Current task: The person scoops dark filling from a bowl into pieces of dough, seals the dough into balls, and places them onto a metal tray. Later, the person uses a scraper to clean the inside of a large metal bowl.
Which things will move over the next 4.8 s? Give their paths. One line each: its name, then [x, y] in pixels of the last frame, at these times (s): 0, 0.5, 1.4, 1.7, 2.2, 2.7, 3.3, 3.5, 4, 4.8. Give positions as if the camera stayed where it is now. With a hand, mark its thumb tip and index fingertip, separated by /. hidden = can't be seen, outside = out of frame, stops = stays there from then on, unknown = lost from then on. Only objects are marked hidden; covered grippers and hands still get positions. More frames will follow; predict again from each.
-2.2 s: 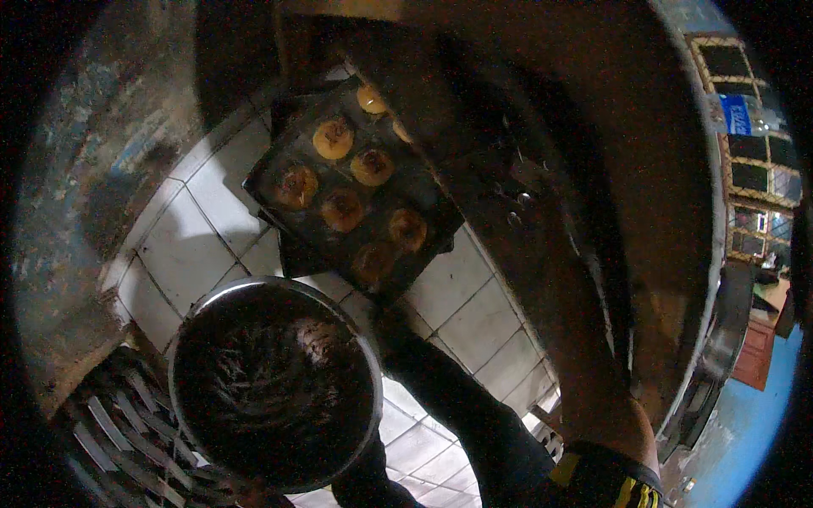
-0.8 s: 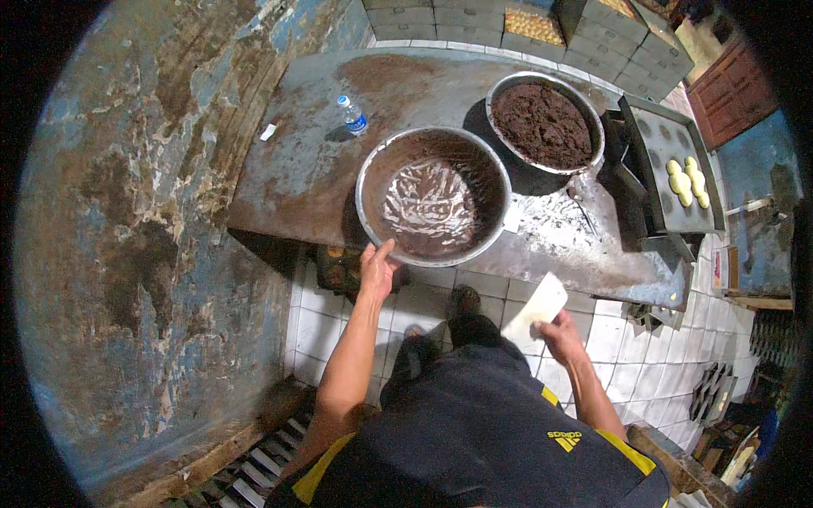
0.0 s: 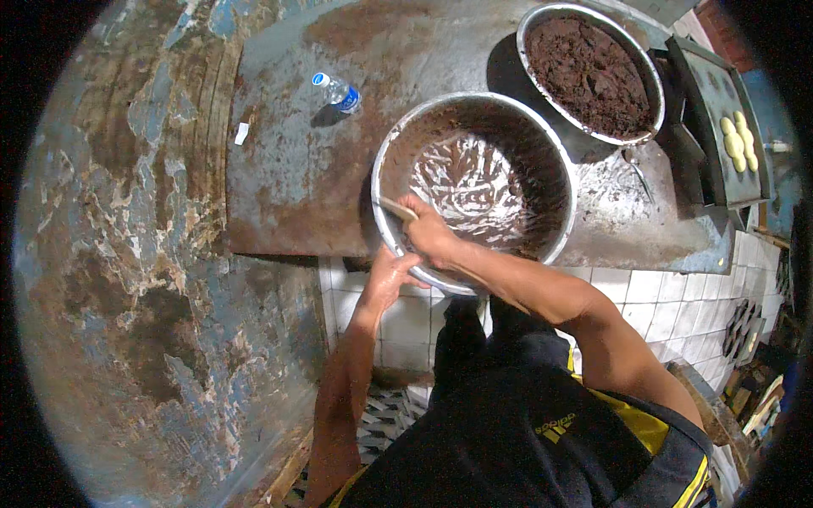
large metal bowl with chocolate residue: [474, 193] [456, 169] [466, 174] [473, 172] [476, 166] [474, 173] [466, 169] [482, 167] [480, 167] [474, 170]
white plastic dough scraper: [398, 208] [408, 194] [392, 168] [441, 105] [368, 195] [433, 118] [402, 131] [436, 109] [413, 128] [432, 107]
left hand: [417, 256]/[413, 231] [405, 229]/[386, 206] [414, 236]/[399, 204] [428, 240]/[402, 209] [443, 239]/[416, 208] [440, 244]/[401, 207] [409, 232]/[394, 199] [432, 240]/[411, 212] [413, 221]/[393, 182] [416, 248]/[384, 218]
right hand: [407, 225]/[394, 213] [418, 201]/[400, 183] [401, 186]/[388, 171] [414, 122]/[423, 115] [403, 206]/[376, 186] [427, 141]/[427, 129] [402, 153]/[399, 133] [421, 128]/[428, 109] [414, 146]/[407, 134] [410, 132]/[412, 119]

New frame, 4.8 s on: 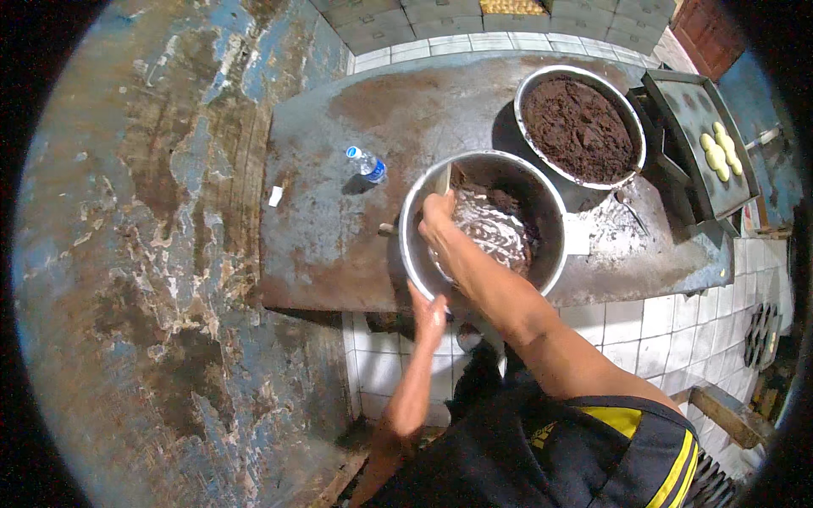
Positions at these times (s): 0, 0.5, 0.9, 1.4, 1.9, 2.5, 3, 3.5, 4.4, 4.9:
large metal bowl with chocolate residue: [484, 232] [471, 243] [470, 236] [469, 236] [470, 239] [473, 232] [470, 225] [464, 230] stops
white plastic dough scraper: [443, 180] [413, 211] [406, 242] [429, 235] [435, 288] [424, 188] [422, 179] [429, 183] [450, 244] [475, 245]
left hand: [439, 305]/[409, 280] [430, 290]/[404, 261] [428, 284]/[403, 256] [438, 285]/[406, 262] [437, 298]/[420, 266] [442, 294]/[413, 269] [435, 289]/[412, 264] [438, 292]/[411, 268] [394, 291]/[398, 286] [452, 260]/[449, 255]
right hand: [427, 203]/[428, 192] [425, 223]/[417, 214] [424, 243]/[415, 230] [443, 236]/[434, 228] [438, 282]/[437, 285] [424, 209]/[417, 201] [422, 202]/[419, 192] [425, 194]/[426, 182] [456, 233]/[456, 232] [479, 235]/[482, 228]

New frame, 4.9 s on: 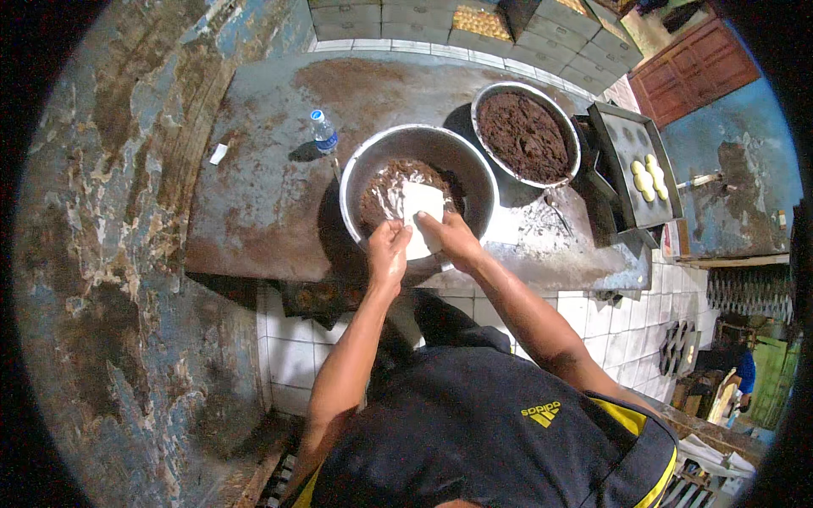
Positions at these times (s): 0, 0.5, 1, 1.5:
white plastic dough scraper: [422, 218] [455, 181] [444, 183] [375, 210]
left hand: [399, 227]/[395, 223] [374, 245]/[351, 234] [368, 246]/[345, 236] [368, 246]/[352, 232]
right hand: [427, 210]/[428, 206] [459, 185]/[463, 182] [447, 195]/[451, 185] [393, 209]/[384, 208]

